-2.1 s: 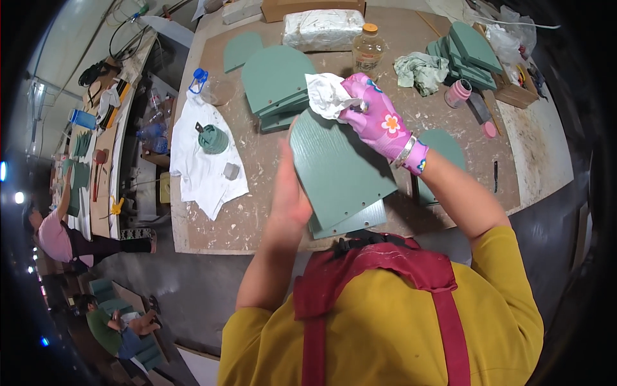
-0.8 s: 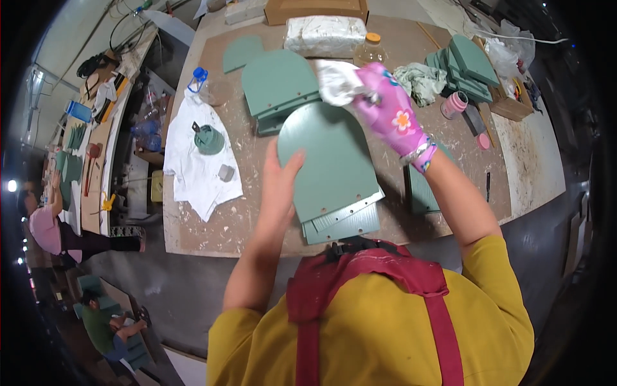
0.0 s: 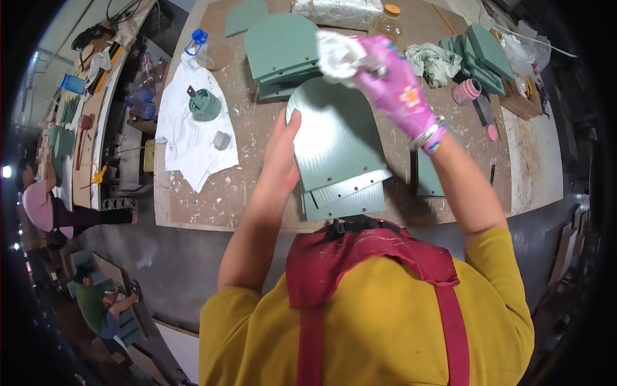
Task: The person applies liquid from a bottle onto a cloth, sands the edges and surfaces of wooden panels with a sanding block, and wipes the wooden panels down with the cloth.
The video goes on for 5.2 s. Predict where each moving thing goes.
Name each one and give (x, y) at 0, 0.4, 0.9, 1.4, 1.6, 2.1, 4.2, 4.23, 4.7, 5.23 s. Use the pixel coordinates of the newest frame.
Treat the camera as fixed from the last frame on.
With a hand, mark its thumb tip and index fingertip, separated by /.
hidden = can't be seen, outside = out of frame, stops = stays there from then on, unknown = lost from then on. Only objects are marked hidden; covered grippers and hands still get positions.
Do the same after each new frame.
white wiping cloth: (341, 57) (349, 108) (431, 141) (449, 176) (485, 208) (459, 194) (276, 141) (274, 151) (282, 98) (344, 95)
green arched wooden panel: (336, 133) (334, 132) (350, 128) (412, 120) (435, 147) (434, 160) stops
left hand: (298, 112)/(303, 102) (300, 113)/(310, 104) (303, 111)/(311, 99) (348, 77)/(351, 70) (411, 108)/(408, 105) (417, 138)/(401, 116) (342, 196)/(350, 181) (341, 195)/(352, 181) (353, 192)/(372, 181) (350, 187)/(358, 171)
right hand: (351, 68)/(351, 44) (359, 125)/(357, 102) (441, 141)/(441, 130) (478, 184)/(474, 178) (511, 212)/(508, 200) (486, 195)/(482, 185) (328, 163)/(321, 144) (324, 159)/(319, 143) (312, 112)/(316, 105) (359, 110)/(358, 87)

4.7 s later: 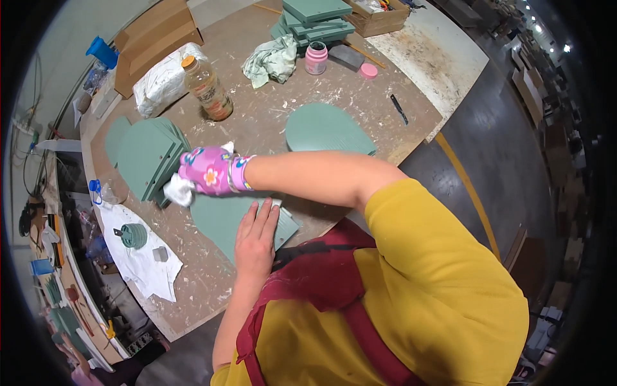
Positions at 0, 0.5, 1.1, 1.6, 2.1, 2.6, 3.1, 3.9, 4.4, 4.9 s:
white wiping cloth: (181, 188) (200, 165) (265, 200) stops
green arched wooden panel: (326, 132) (326, 132) (326, 132) (326, 132) (331, 147) (330, 149) (325, 151) stops
small gray sanding block: (160, 254) (160, 254) (139, 262) (317, 120) (358, 95) (339, 102) (348, 105) (349, 111) (351, 113) (358, 108)
left hand: (269, 229)/(275, 209) (260, 229)/(256, 212) (146, 258)/(135, 257) (318, 160)/(319, 132) (312, 148)/(313, 111) (309, 157)/(306, 116) (301, 158)/(313, 115) stops
right hand: (195, 194)/(194, 185) (214, 171)/(205, 150) (209, 248)/(185, 212) (332, 124)/(317, 117) (358, 101)/(356, 88) (341, 109)/(335, 95) (353, 111)/(342, 98) (358, 120)/(344, 110) (357, 118)/(343, 108) (365, 116)/(353, 106)

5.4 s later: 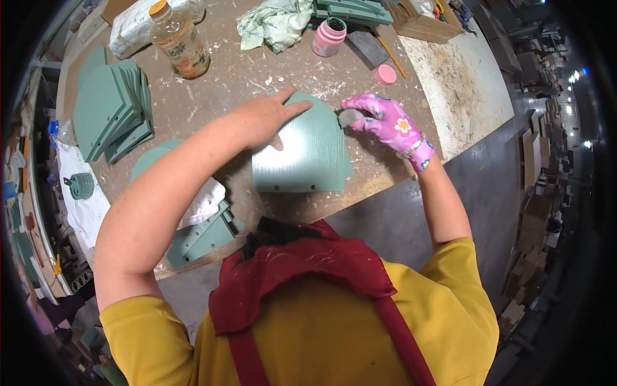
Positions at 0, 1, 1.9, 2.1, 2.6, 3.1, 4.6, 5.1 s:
white wiping cloth: (205, 203) (205, 203) (205, 203) (205, 203) (205, 203) (205, 203) (167, 203) (413, 124)
small gray sanding block: (349, 118) (354, 144) (346, 119) (339, 98) (350, 88) (403, 107) (100, 225) (100, 225)
right hand: (354, 129)/(346, 111) (361, 149)/(350, 128) (349, 121)/(354, 102) (340, 103)/(345, 86) (351, 90)/(357, 76) (410, 110)/(407, 96) (184, 235)/(170, 172) (433, 120)/(438, 103)

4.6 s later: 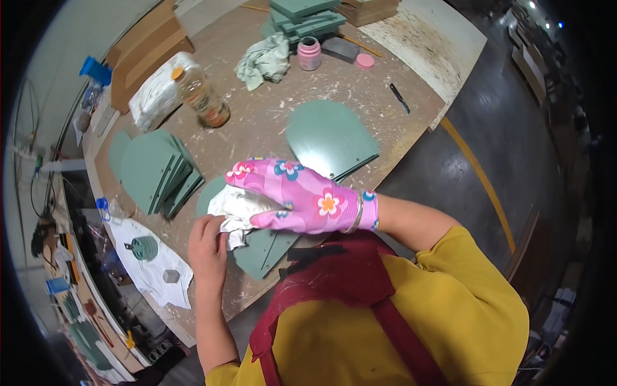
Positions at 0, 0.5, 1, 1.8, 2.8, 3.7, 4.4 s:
white wiping cloth: (237, 212) (403, 86) (353, 141) (348, 119) (251, 220) (206, 47) (221, 70)
green arched wooden panel: (330, 140) (330, 140) (337, 141) (339, 137) (287, 184) stops
plastic bottle with orange cap: (202, 97) (202, 97) (202, 97) (202, 97) (202, 97) (202, 97) (230, 93)
left hand: (228, 236)/(222, 216) (310, 114)/(288, 98) (316, 126)/(298, 110) (318, 124)/(300, 108) (283, 240)/(274, 224) (285, 228)/(271, 207) (247, 101)/(220, 82)
right hand: (261, 221)/(237, 172) (411, 71)/(410, 58) (354, 131)/(338, 114) (353, 107)/(338, 98) (254, 211)/(229, 203) (190, 46)/(187, 30) (222, 64)/(206, 52)

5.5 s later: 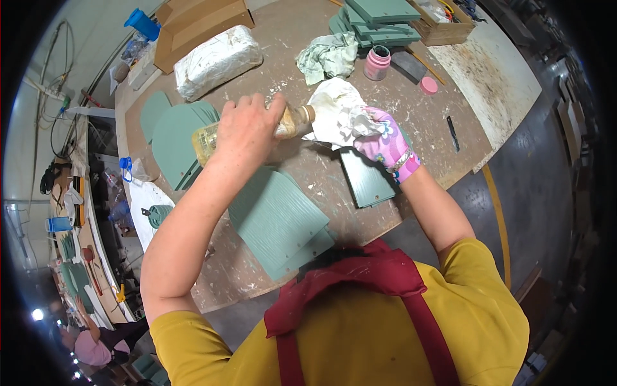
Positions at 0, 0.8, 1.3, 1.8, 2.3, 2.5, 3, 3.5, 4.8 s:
white wiping cloth: (339, 114) (343, 116) (249, 165) (253, 215) (236, 182) (234, 212) (291, 172) (298, 228) (253, 192)
plastic bottle with orange cap: (254, 129) (267, 82) stops
left hand: (271, 134)/(278, 98) (282, 113)/(254, 92) (319, 238)/(322, 216) (317, 245)/(316, 221) (319, 243)/(320, 225) (317, 246)/(321, 225) (259, 198)/(237, 181) (255, 196)/(237, 182) (252, 204)/(243, 184)
right hand: (365, 109)/(346, 109) (364, 125)/(357, 112) (272, 168)/(252, 158) (264, 197)/(244, 184) (247, 187)/(226, 179) (253, 204)/(234, 202) (307, 181)/(297, 166) (315, 244)/(290, 230) (269, 202)/(255, 185)

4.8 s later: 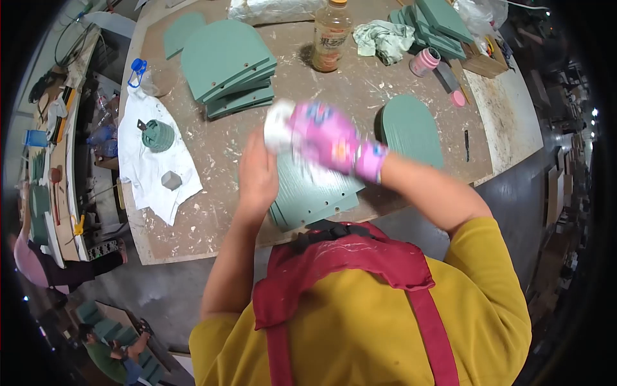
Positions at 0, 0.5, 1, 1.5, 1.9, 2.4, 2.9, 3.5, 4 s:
white wiping cloth: (283, 130) (324, 95) (357, 98) (254, 135) (340, 92) (337, 142) (351, 147) (351, 148) (355, 141)
green arched wooden panel: (311, 183) (308, 167) (301, 156) (296, 155) (284, 177) (278, 169) (303, 163) (306, 163) (300, 157)
small gray sanding block: (171, 180) (171, 180) (171, 180) (171, 180) (171, 180) (171, 180) (170, 182) (236, 130) (200, 125)
left hand: (274, 144)/(268, 122) (277, 150)/(257, 130) (274, 142)/(256, 115) (255, 148)/(230, 119) (236, 162)/(211, 123) (205, 161)/(197, 140) (175, 181)/(163, 168) (246, 133)/(236, 115) (213, 123)/(202, 109)
right hand: (297, 146)/(287, 124) (317, 98)/(317, 87) (360, 91)/(359, 73) (287, 158)/(269, 122) (340, 97)/(329, 72) (311, 152)/(300, 118) (328, 153)/(323, 124) (329, 157)/(321, 130) (333, 152)/(324, 119)

